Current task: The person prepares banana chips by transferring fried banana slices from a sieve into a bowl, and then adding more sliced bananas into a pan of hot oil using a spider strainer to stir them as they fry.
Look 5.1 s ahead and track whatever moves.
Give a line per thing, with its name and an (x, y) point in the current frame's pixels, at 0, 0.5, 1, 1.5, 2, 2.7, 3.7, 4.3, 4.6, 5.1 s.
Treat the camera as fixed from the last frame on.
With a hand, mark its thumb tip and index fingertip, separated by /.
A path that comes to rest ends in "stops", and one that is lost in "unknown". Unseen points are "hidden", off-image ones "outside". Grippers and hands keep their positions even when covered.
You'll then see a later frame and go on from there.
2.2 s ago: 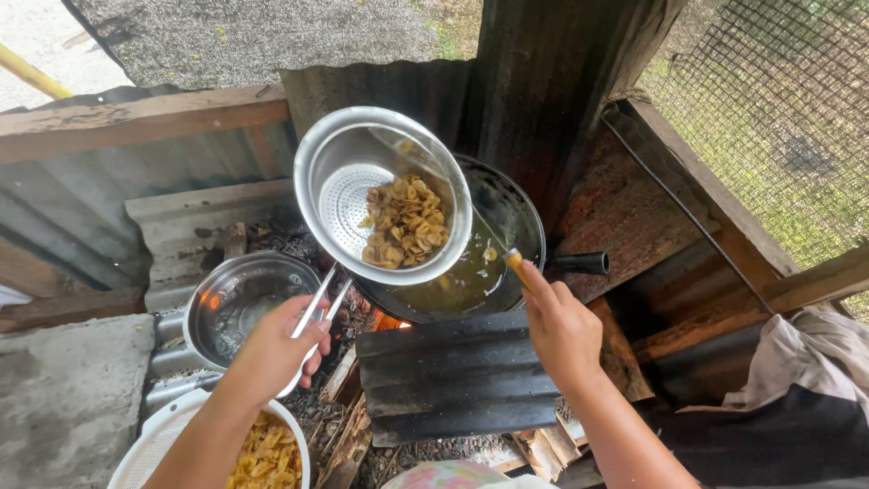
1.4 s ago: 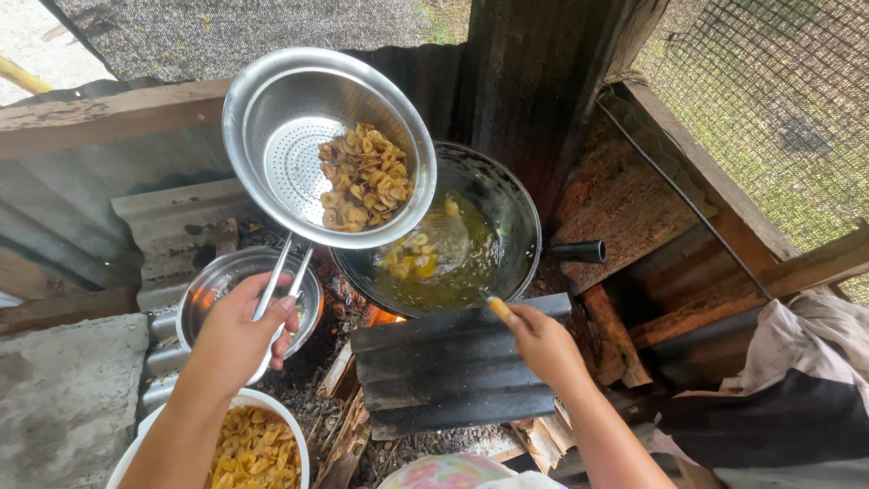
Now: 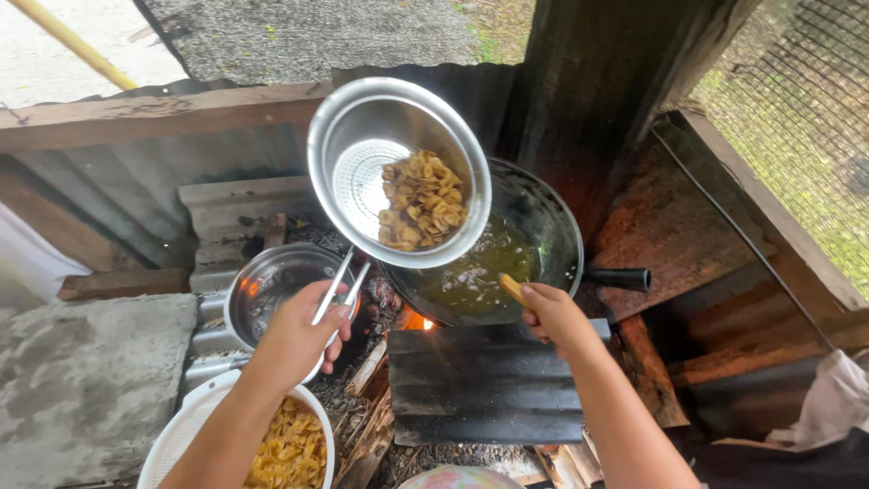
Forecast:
steel sieve with wire handle: (398, 173) (399, 169) (399, 171) (402, 179) (415, 197) (410, 189) (403, 159) (398, 167) (412, 162) (417, 160)
wire spider strainer with yellow handle: (434, 238) (541, 222) (477, 269) (509, 232) (521, 221) (586, 227) (505, 206) (527, 258) (466, 262) (500, 218)
batch of golden-brown fried banana chips: (422, 201) (421, 197) (425, 200) (426, 210) (438, 225) (434, 217) (431, 187) (425, 195) (429, 190) (430, 187)
left hand: (346, 311)/(349, 292) (346, 308)/(349, 290) (346, 311)/(348, 290) (346, 319)/(348, 298) (355, 328)/(358, 308) (350, 324)/(353, 304) (355, 300)/(355, 279) (350, 310)/(348, 293) (362, 311)/(363, 287) (363, 313)/(362, 288)
right hand: (525, 290)/(513, 290) (635, 308)/(623, 299) (572, 331)/(559, 327) (607, 321)/(594, 313) (566, 313)/(576, 281) (643, 343)/(651, 324) (556, 281)/(559, 276) (624, 335)/(625, 328) (566, 325)/(555, 322) (550, 297)/(555, 290)

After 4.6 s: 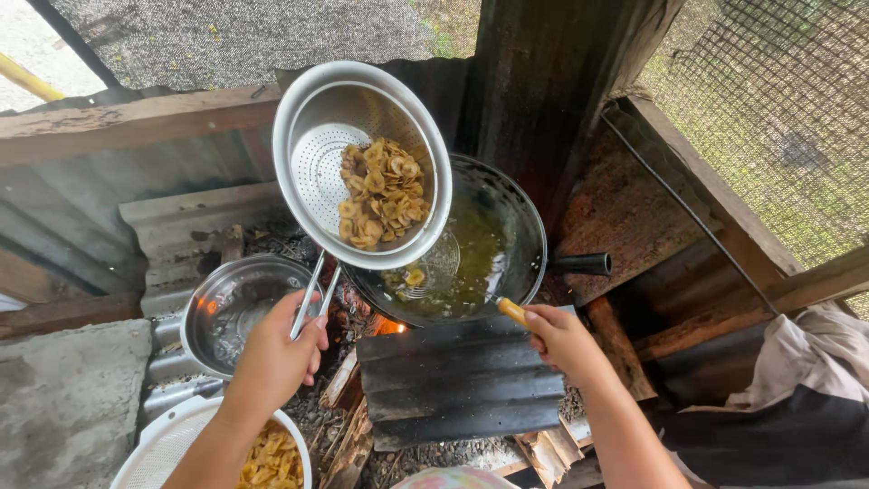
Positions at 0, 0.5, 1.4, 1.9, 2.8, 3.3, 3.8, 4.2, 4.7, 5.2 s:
steel sieve with wire handle: (361, 166) (366, 163) (358, 161) (362, 166) (390, 202) (384, 211) (391, 211) (385, 218) (277, 209) (237, 303)
wire spider strainer with yellow handle: (428, 262) (458, 215) (416, 256) (476, 272) (433, 206) (455, 192) (500, 172) (502, 181) (538, 183) (529, 183)
batch of golden-brown fried banana chips: (382, 193) (383, 190) (379, 191) (383, 195) (417, 231) (418, 236) (425, 237) (421, 246) (347, 227) (281, 312)
left hand: (322, 324)/(322, 299) (323, 326)/(321, 300) (317, 328)/(312, 303) (319, 332)/(315, 306) (333, 349)/(334, 327) (319, 354)/(324, 333) (323, 351)/(327, 327) (320, 348)/(323, 329) (190, 382)/(206, 358) (193, 428)/(196, 413)
right hand: (530, 316)/(520, 313) (513, 289)/(518, 281) (513, 308)/(501, 304) (565, 343)/(557, 337) (550, 334)/(550, 306) (557, 360)/(566, 330) (572, 364)/(580, 339) (574, 367)/(581, 341) (593, 356)/(590, 333) (595, 354)/(591, 331)

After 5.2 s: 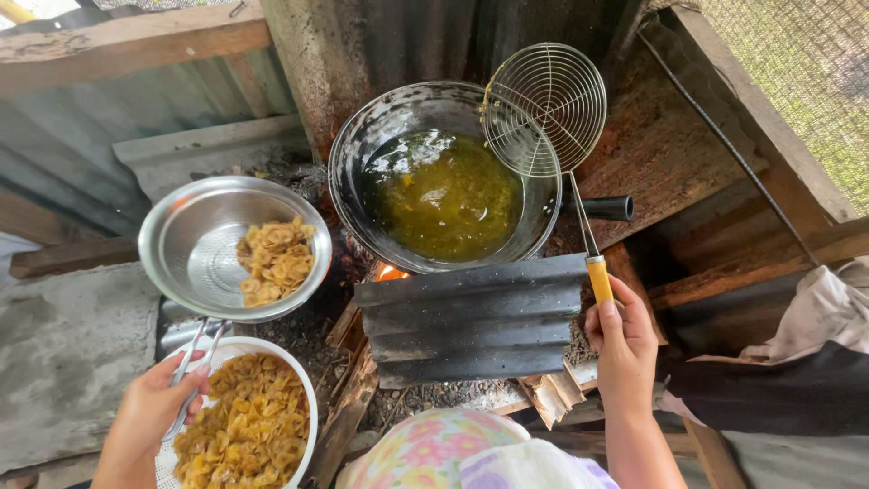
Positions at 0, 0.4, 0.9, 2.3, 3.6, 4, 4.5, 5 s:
steel sieve with wire handle: (235, 249) (240, 266) (242, 254) stops
wire spider strainer with yellow handle: (545, 111) (528, 126) (511, 121) (467, 151) (463, 174) (446, 190) (450, 200) (457, 176)
handful of yellow banana slices: hidden hidden (246, 414) (168, 404) (445, 183) stops
left hand: (203, 369)/(207, 355) (206, 376)/(181, 361) (301, 422)/(260, 386) (168, 397)/(168, 381) (390, 109)/(391, 101) (370, 166)/(368, 135) (338, 227)/(334, 200) (299, 435)/(241, 403)
right hand: (607, 303)/(605, 278) (600, 305)/(595, 282) (594, 296)/(592, 273) (567, 285)/(560, 266) (529, 270)/(529, 249) (536, 279)/(527, 252) (542, 285)/(537, 260) (551, 283)/(546, 255)

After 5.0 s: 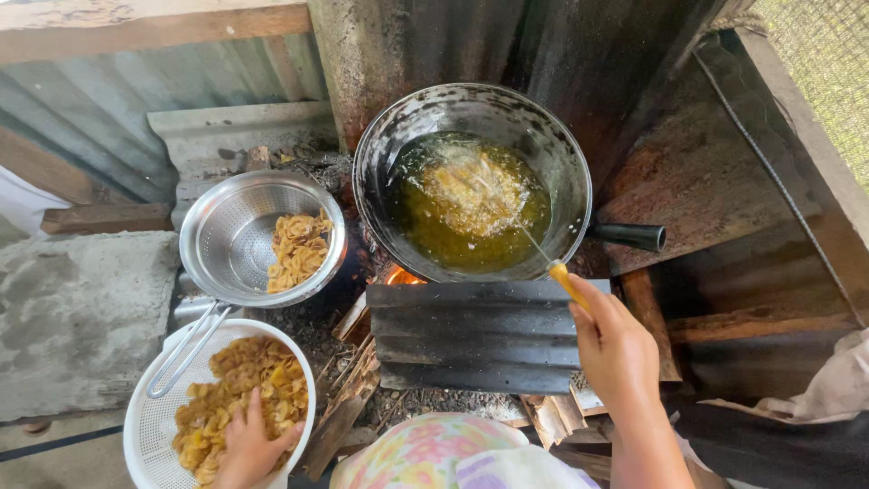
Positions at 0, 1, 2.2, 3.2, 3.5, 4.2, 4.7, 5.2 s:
wire spider strainer with yellow handle: (489, 187) (514, 147) (501, 198) (526, 217) (522, 226) (470, 199) (510, 215) (517, 189)
handful of yellow banana slices: (248, 414) (216, 414) (426, 174) (462, 217) (462, 217) hidden hidden hidden
handful of yellow banana slices: hidden hidden hidden (245, 414) (246, 415) (243, 404) (243, 340) (449, 200)
left hand: (303, 423)/(252, 384) (239, 400)/(232, 389) (416, 157)/(416, 118) (278, 407)/(238, 390) (289, 402)/(269, 387) (279, 401)/(265, 375) (248, 341)/(246, 319) (466, 174)/(439, 153)
right hand: (574, 310)/(573, 280) (604, 302)/(608, 275) (573, 321)/(575, 292) (590, 310)/(582, 278) (582, 321)/(581, 291) (552, 277)/(546, 254) (583, 303)/(574, 274) (610, 329)/(612, 297)

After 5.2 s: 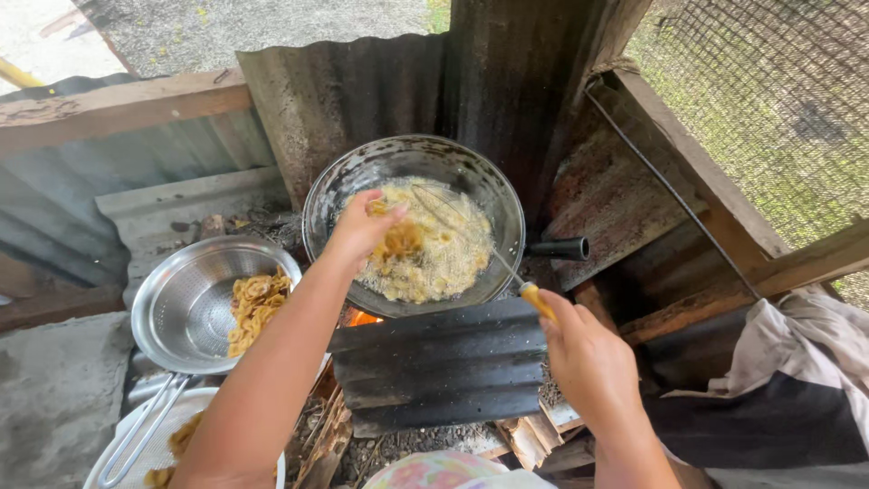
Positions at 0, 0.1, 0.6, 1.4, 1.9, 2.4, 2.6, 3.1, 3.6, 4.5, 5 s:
wire spider strainer with yellow handle: (445, 213) (452, 238) (423, 214) (409, 226) (421, 218) (394, 223) (426, 205) (412, 193) (412, 210) (417, 205) (447, 186)
handful of yellow banana slices: (394, 234) (404, 237) (417, 216) hidden hidden hidden hidden hidden hidden hidden hidden
handful of yellow banana slices: hidden hidden hidden hidden (222, 455) (222, 455) (223, 462) (239, 476) (195, 412) (381, 188) (393, 197)
left hand: (405, 208)/(380, 192) (407, 188)/(387, 180) (370, 198)/(364, 191) (285, 324)/(280, 304) (261, 434)/(204, 420) (284, 476)/(248, 424) (273, 482)/(245, 430) (270, 465)/(253, 439) (205, 413)/(208, 391) (372, 179)/(375, 161) (387, 206)/(396, 199)
right hand: (544, 324)/(541, 295) (530, 324)/(529, 296) (499, 283)/(491, 261) (496, 300)/(485, 275) (489, 268)/(486, 245) (494, 301)/(487, 277) (515, 289)/(510, 264) (505, 282)/(501, 257) (511, 288)/(512, 264) (505, 299)/(502, 274) (511, 262)/(508, 239)

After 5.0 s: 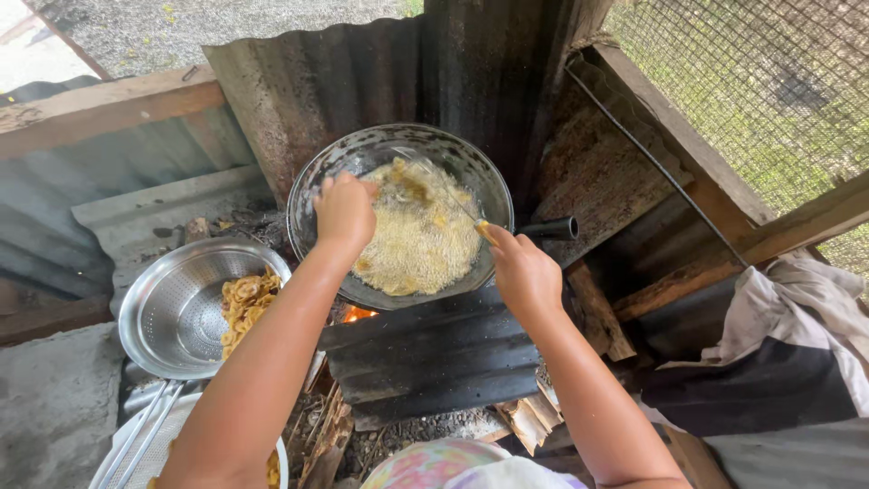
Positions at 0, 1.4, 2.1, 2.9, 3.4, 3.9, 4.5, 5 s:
wire spider strainer with yellow handle: (425, 177) (428, 182) (374, 235) (403, 231) (439, 172) (390, 178) (398, 220) (444, 182)
handful of yellow banana slices: (372, 190) (388, 223) hidden hidden hidden hidden hidden hidden
left hand: (367, 200)/(375, 192) (375, 239)/(378, 213) (453, 306)/(465, 290) (470, 320)/(490, 308) (466, 321)/(487, 307) (447, 304)/(450, 283) (475, 339)/(480, 313) (397, 346)/(392, 315)
right hand: (493, 249)/(489, 226) (512, 268)/(506, 244) (483, 309)/(469, 280) (495, 310)/(472, 269) (521, 272)/(521, 244) (467, 246)/(460, 226) (496, 329)/(482, 288) (514, 284)/(516, 259)

